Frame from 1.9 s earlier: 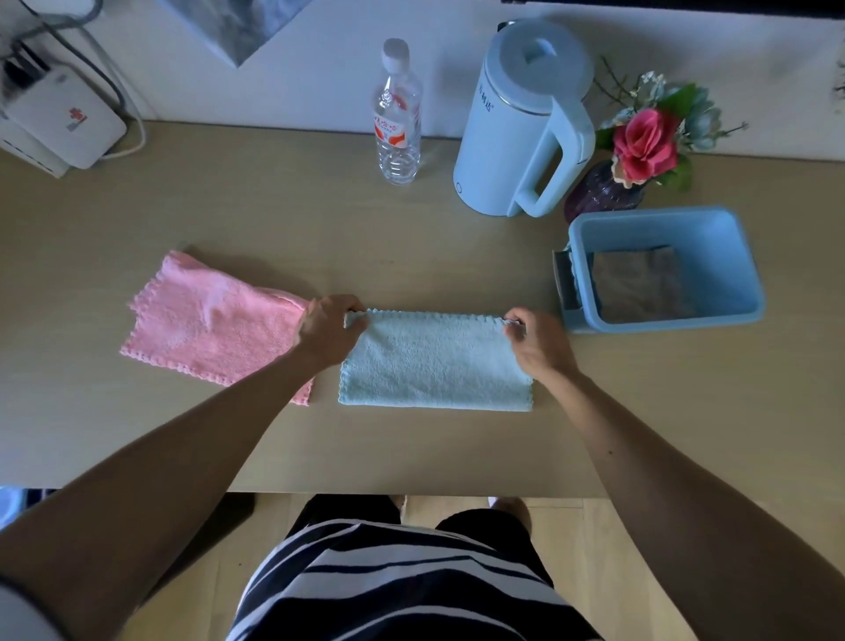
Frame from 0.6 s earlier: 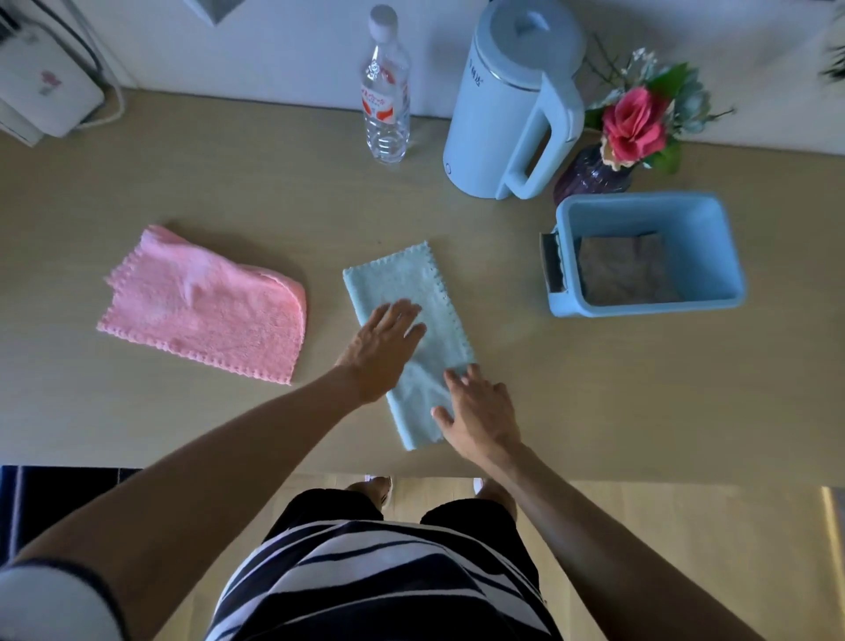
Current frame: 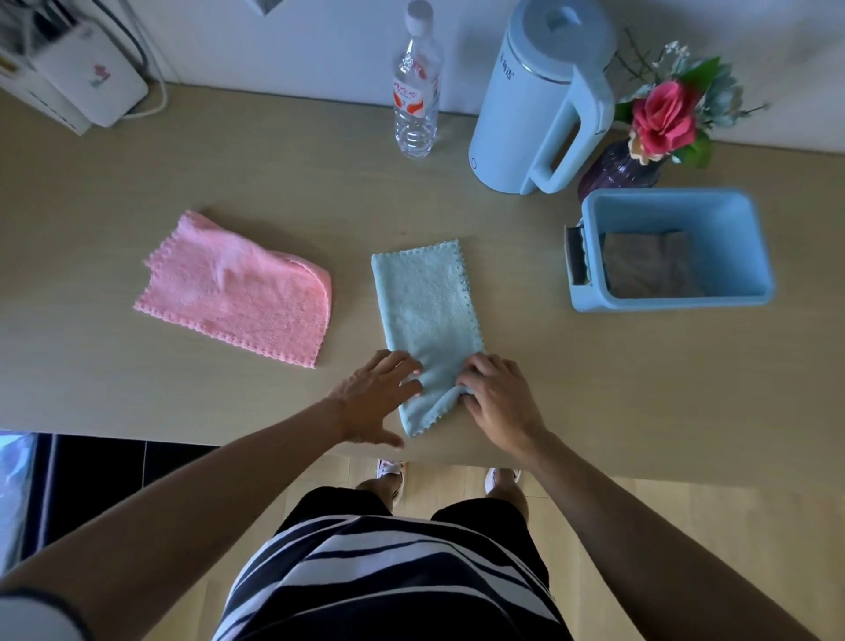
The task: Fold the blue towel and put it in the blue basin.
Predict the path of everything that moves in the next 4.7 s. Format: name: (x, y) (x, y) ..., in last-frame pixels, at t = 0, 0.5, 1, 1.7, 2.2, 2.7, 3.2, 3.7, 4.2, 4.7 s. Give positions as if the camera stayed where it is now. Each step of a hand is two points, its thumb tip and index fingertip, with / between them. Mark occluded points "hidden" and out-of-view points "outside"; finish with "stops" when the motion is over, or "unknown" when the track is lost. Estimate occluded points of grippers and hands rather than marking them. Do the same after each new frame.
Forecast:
light blue towel: (428, 333) (439, 349) (435, 345) (437, 341) (437, 343) (456, 329) (680, 227) (735, 222) (674, 254) (665, 258)
left hand: (402, 451)/(412, 393) (422, 384)/(410, 389) (404, 335)/(395, 338) (427, 356)/(427, 310) (434, 340)/(425, 295) (451, 338)/(437, 323) (687, 209)/(654, 175) (680, 224)/(696, 199) (656, 277)/(647, 242) (650, 292)/(634, 253)
right hand: (467, 399)/(463, 391) (451, 404)/(459, 386) (463, 315)/(479, 301) (439, 342)/(454, 296) (446, 360)/(476, 318) (499, 332)/(530, 281) (713, 247)/(757, 201) (772, 219)/(769, 197) (720, 253)/(702, 227) (714, 261)/(700, 233)

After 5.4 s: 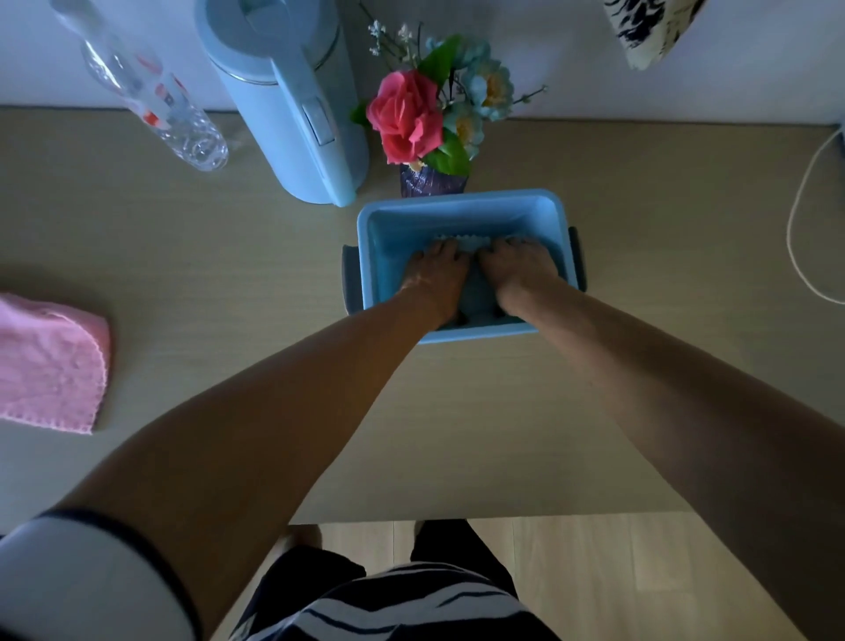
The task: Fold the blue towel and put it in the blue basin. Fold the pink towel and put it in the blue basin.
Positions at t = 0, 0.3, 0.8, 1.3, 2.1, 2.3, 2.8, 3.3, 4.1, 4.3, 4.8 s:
pink towel: (42, 363) (42, 363) (42, 363) (42, 363) outside (2, 411) outside outside (61, 295) (54, 239) (149, 352)
left hand: (462, 314)/(463, 251) (468, 285)/(449, 244) (159, 352)/(125, 317) (126, 438)/(97, 399) outside/(7, 411) outside outside outside outside outside outside
right hand: (498, 281)/(486, 255) (477, 265)/(493, 229) (223, 320)/(237, 249) (124, 425)/(132, 341) (106, 427)/(119, 353) outside outside outside (155, 247)/(139, 242) (111, 172)/(95, 164) (227, 437)/(220, 436)

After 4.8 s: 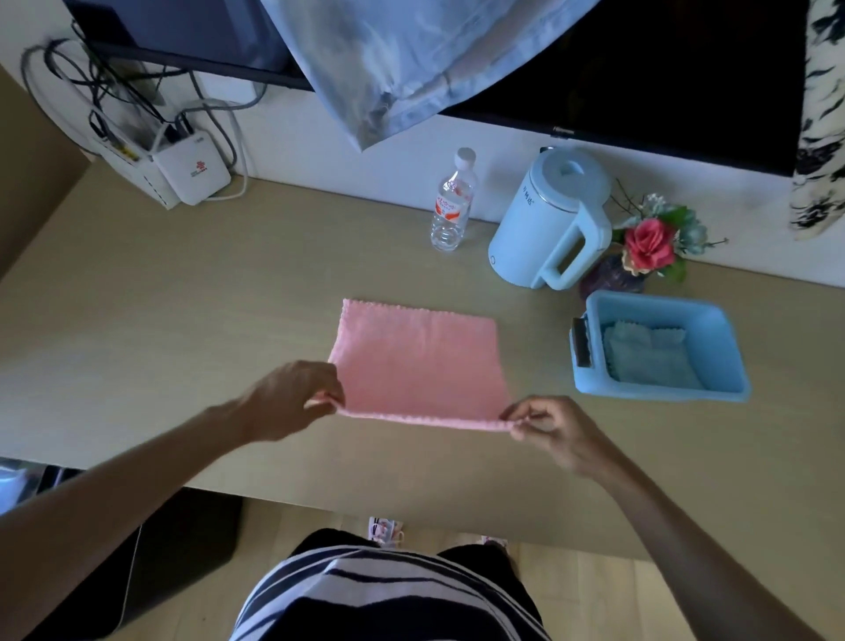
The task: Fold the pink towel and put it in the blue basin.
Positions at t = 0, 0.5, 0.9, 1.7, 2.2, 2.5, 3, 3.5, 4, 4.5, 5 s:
pink towel: (420, 366) (413, 415) (411, 408) (414, 391) (413, 389) (414, 386) (410, 402) (409, 394) (414, 411) (414, 399) (412, 402)
left hand: (335, 406)/(343, 403) (352, 389)/(347, 391) (346, 362)/(345, 360) (352, 340)/(347, 342) (411, 406)/(392, 369) (400, 399)/(379, 357) (393, 397)/(400, 372) (387, 496)/(386, 439) (388, 428)/(383, 434) (382, 396)/(376, 392) (383, 432)/(363, 404)
right hand: (509, 434)/(507, 431) (501, 418)/(508, 429) (494, 386)/(498, 394) (500, 362)/(500, 372) (424, 402)/(433, 359) (444, 410)/(455, 370) (429, 479)/(422, 449) (433, 457)/(426, 449) (433, 450)/(436, 429) (442, 377)/(456, 387) (441, 379)/(452, 388)

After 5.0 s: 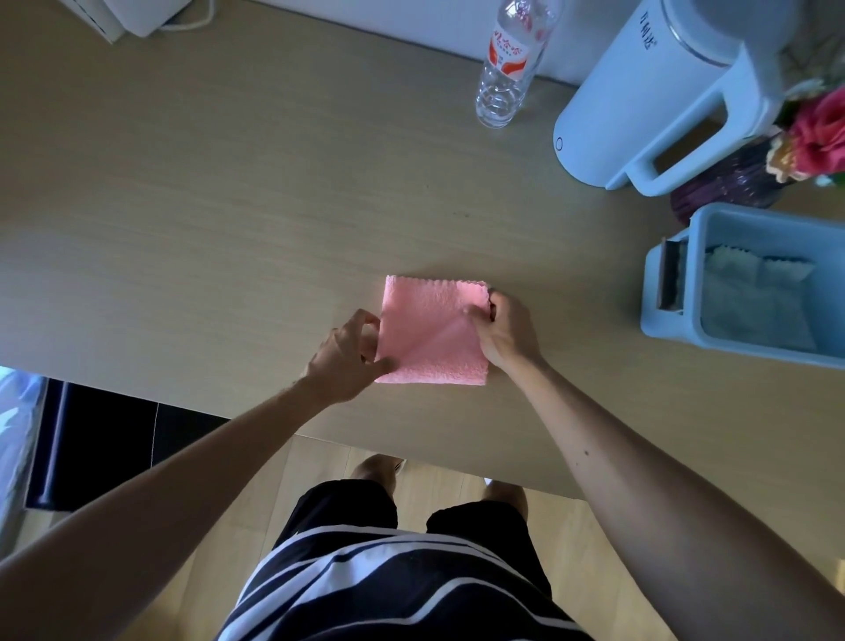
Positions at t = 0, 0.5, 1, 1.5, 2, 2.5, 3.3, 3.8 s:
pink towel: (433, 330) (437, 331) (439, 331) (445, 341) (710, 265) outside (765, 297) (748, 302)
left hand: (396, 364)/(374, 329) (434, 352)/(433, 302) (432, 339)/(420, 286) (448, 324)/(438, 304) (738, 272)/(683, 223) (839, 282)/outside (733, 325)/(736, 275) (734, 334)/(734, 277)
right hand: (471, 305)/(484, 321) (450, 315)/(473, 281) (436, 345)/(465, 300) (484, 364)/(532, 315) (731, 316)/(804, 265) outside (814, 282)/(800, 271) (783, 294)/(769, 281)

